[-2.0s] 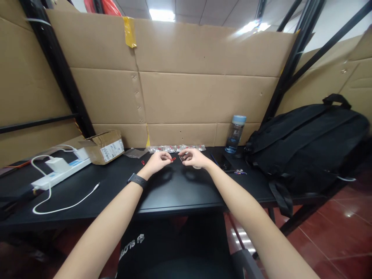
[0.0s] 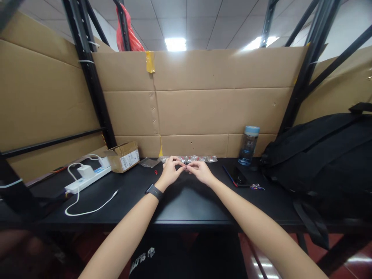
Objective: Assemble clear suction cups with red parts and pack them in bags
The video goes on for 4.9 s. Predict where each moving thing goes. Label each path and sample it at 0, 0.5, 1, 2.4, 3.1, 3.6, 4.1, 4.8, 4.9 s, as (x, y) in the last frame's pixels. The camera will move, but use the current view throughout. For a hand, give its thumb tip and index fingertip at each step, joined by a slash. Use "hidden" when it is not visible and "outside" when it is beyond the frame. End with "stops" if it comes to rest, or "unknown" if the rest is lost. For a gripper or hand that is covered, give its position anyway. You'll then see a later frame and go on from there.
clear suction cup: (187, 166) (187, 173) (189, 176) (192, 178) stops
clear suction cup: hidden hidden hidden (210, 178) (207, 173) (187, 166) stops
small red plastic hook: (185, 166) (188, 171) (190, 174) (194, 175) stops
small red plastic hook: (156, 172) (156, 172) (156, 172) (170, 165) (174, 166) (185, 165) stops
right hand: (185, 167)/(185, 169) (189, 172)/(190, 174) (191, 170)/(191, 173) (216, 182)/(205, 175) (210, 178)/(204, 170) (186, 173)/(186, 162) stops

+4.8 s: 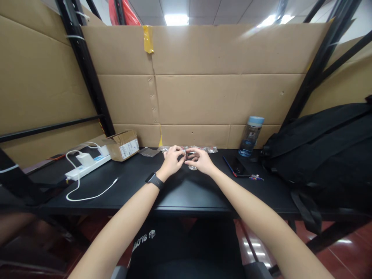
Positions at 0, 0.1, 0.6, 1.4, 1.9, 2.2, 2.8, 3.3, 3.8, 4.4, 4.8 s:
clear suction cup: (192, 167) (192, 167) (192, 167) (192, 167) (192, 167) (192, 167) (195, 168) (190, 167) (189, 163) (190, 159) (185, 150)
clear suction cup: (186, 156) (186, 156) (186, 155) (187, 154) (188, 153) (186, 155) (206, 163) (204, 166) (200, 152) (198, 144) (199, 155)
small red plastic hook: (195, 165) (195, 165) (195, 165) (195, 165) (195, 165) (195, 165) hidden hidden hidden hidden (181, 150)
small red plastic hook: (185, 155) (185, 155) (185, 155) (187, 155) (188, 154) (190, 155) (207, 161) (205, 163) (201, 149) (201, 143) (201, 152)
left hand: (184, 157)/(185, 157) (184, 157)/(185, 157) (184, 156)/(185, 156) (185, 155)/(185, 156) (186, 157)/(188, 155) (188, 160)/(190, 152) (192, 168)/(199, 165) (188, 166)/(188, 169) (188, 161)/(188, 162) (186, 158)/(189, 159) (182, 151)/(182, 152)
right hand: (185, 163)/(186, 152) (185, 163)/(186, 152) (185, 163)/(186, 152) (187, 156)/(188, 158) (190, 156)/(190, 158) (190, 156)/(191, 158) (206, 158)/(208, 161) (206, 168)/(204, 167) (201, 151)/(199, 151) (201, 144)/(199, 145) (201, 153)/(200, 154)

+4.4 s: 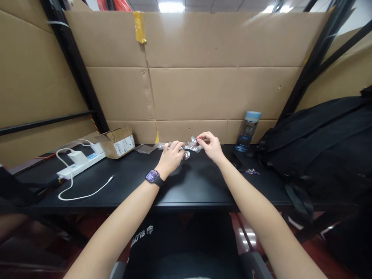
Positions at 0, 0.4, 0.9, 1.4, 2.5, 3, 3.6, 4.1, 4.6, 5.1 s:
clear suction cup: (187, 155) (181, 146) (182, 150) (184, 154) (195, 150) (194, 155) (199, 161) (194, 163) (192, 162) (189, 161)
clear suction cup: (194, 140) (195, 150) (186, 150) (185, 154) (196, 150) (195, 155) (200, 161) (196, 163) (193, 162) (190, 161)
small red plastic hook: hidden (177, 146) (180, 150) hidden (194, 151) (195, 153) (196, 159) (193, 163) (190, 161) (189, 160)
small red plastic hook: (198, 139) (198, 147) (190, 149) (187, 152) hidden (199, 153) hidden hidden hidden hidden
small clear plastic bag: (145, 149) (145, 149) (145, 149) (145, 149) (140, 151) (179, 162) (186, 162) (186, 161) stops
left hand: (183, 154)/(185, 155) (178, 148)/(178, 148) (182, 151)/(182, 152) (182, 153)/(182, 155) (154, 155)/(149, 153) (176, 167)/(178, 165) (188, 175)/(194, 172) (188, 177)/(196, 171) (189, 179)/(195, 171) (185, 175)/(192, 170)
right hand: (198, 140)/(196, 141) (198, 149)/(197, 149) (189, 148)/(189, 148) (185, 153)/(185, 150) (194, 151)/(194, 144) (196, 161)/(192, 153) (199, 167)/(196, 161) (195, 168)/(194, 163) (195, 167)/(195, 162) (190, 164)/(193, 160)

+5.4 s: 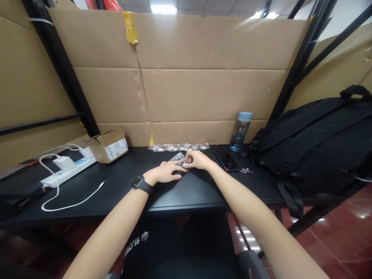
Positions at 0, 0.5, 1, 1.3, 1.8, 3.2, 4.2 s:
clear suction cup: (185, 164) hidden hidden hidden hidden (181, 155) hidden
clear suction cup: (186, 164) hidden hidden hidden hidden (183, 155) hidden
small clear plastic bag: (179, 160) (181, 161) (183, 162) (184, 163) (183, 156) (181, 155) (207, 145)
left hand: (181, 177)/(188, 172) (179, 177)/(187, 172) (177, 176)/(185, 172) (175, 169)/(182, 163) (178, 160)/(176, 161) (176, 155)/(176, 155) (198, 143)/(195, 141)
right hand: (187, 168)/(188, 162) (184, 161)/(186, 157) (184, 160)/(188, 156) (187, 159)/(187, 157) (188, 160)/(189, 160) (188, 155)/(185, 154) (216, 144)/(214, 143)

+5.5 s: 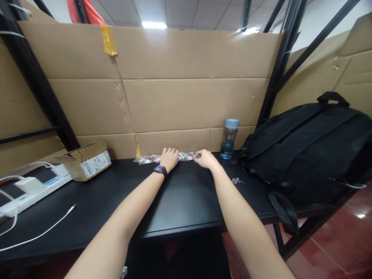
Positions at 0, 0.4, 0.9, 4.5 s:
left hand: (178, 157)/(178, 155) (158, 191)/(164, 179) (124, 200)/(112, 218) (173, 245)/(171, 253)
right hand: (196, 160)/(195, 160) (173, 183)/(171, 176) (182, 192)/(195, 208) unknown

